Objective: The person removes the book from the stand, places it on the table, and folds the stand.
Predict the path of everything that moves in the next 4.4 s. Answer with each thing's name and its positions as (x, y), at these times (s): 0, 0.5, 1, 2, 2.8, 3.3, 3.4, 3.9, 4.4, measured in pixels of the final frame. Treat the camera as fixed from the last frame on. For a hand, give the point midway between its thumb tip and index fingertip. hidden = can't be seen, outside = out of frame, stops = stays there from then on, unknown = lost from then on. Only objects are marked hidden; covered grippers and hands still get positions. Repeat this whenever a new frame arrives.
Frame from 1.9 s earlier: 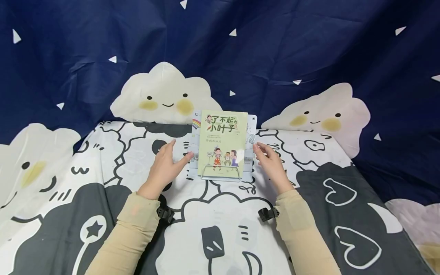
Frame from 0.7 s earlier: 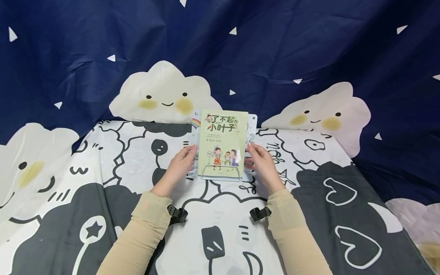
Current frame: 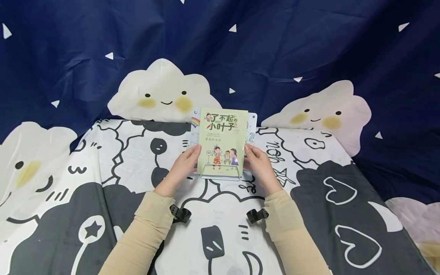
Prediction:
light green children's book: (222, 141) (222, 141) (223, 139) (223, 131) (228, 127) (227, 128) (228, 129) (229, 131) (226, 134)

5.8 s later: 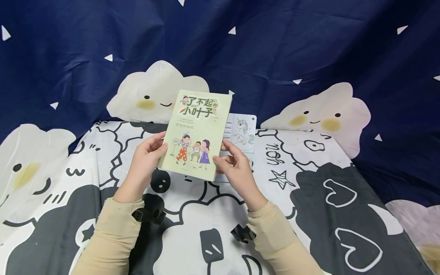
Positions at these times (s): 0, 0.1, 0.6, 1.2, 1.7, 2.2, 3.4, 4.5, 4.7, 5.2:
light green children's book: (196, 134) (193, 134) (182, 139) (168, 146) (161, 148) (157, 153) (158, 164) (158, 167) stops
left hand: (172, 137) (171, 137) (163, 138) (154, 145) (149, 148) (146, 154) (146, 166) (145, 169) stops
right hand: (222, 147) (221, 146) (209, 149) (196, 154) (189, 159) (182, 170) (182, 178) stops

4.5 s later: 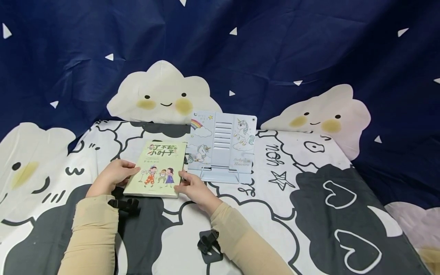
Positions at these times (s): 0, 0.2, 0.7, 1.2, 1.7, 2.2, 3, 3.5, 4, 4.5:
left hand: (145, 169) (144, 169) (142, 170) (141, 157) (146, 150) (157, 144) (171, 132) (184, 135) (187, 141) (189, 141)
right hand: (181, 179) (180, 180) (180, 179) (183, 171) (187, 162) (203, 153) (250, 144) (268, 146) (266, 151) (264, 151)

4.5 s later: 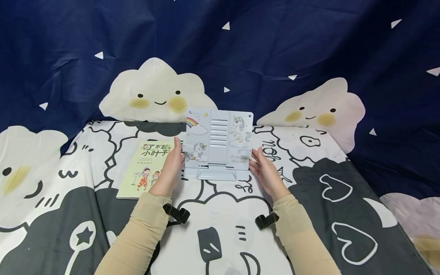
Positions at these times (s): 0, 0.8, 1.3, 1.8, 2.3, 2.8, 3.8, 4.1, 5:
pale blue unicorn book stand: (218, 144) (228, 144) (234, 145) (238, 148) stops
left hand: (185, 139) (196, 143) (203, 139) (207, 138) (206, 139) (218, 153) (225, 156) (223, 152) (223, 151)
right hand: (260, 148) (269, 148) (273, 149) (274, 153) (279, 150) (281, 147) (278, 150) (273, 152) (268, 160)

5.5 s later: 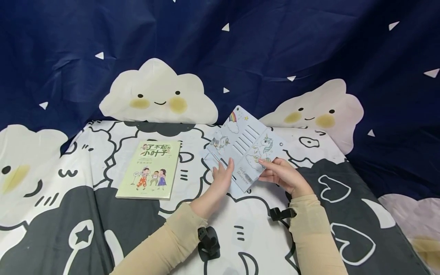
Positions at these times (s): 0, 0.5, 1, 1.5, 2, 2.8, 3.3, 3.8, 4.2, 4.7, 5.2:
pale blue unicorn book stand: (239, 150) (239, 150) (238, 149) (232, 150) (231, 150) (231, 152) (231, 151) (232, 151) (232, 151) (230, 149) (224, 146)
left hand: (229, 160) (231, 162) (223, 155) (212, 150) (212, 147) (211, 150) (223, 150) (236, 163) (236, 164) (235, 162) (229, 153)
right hand: (263, 163) (259, 171) (252, 175) (240, 180) (232, 181) (229, 184) (243, 174) (262, 167) (268, 160) (263, 160) (259, 162)

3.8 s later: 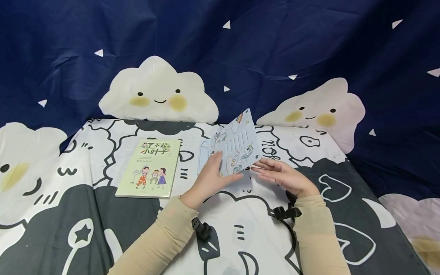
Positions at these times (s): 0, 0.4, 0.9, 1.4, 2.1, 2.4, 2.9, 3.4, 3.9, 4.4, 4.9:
pale blue unicorn book stand: (232, 150) (232, 150) (230, 148) (224, 145) (219, 151) (219, 152) (219, 152) (220, 152) (222, 147) (226, 146) (230, 146)
left hand: (236, 162) (236, 163) (236, 161) (229, 152) (213, 137) unknown
right hand: (263, 166) (268, 160) (263, 159) (260, 161) (248, 165) (244, 167) (241, 173) (242, 172) (246, 164) (253, 148) (255, 144)

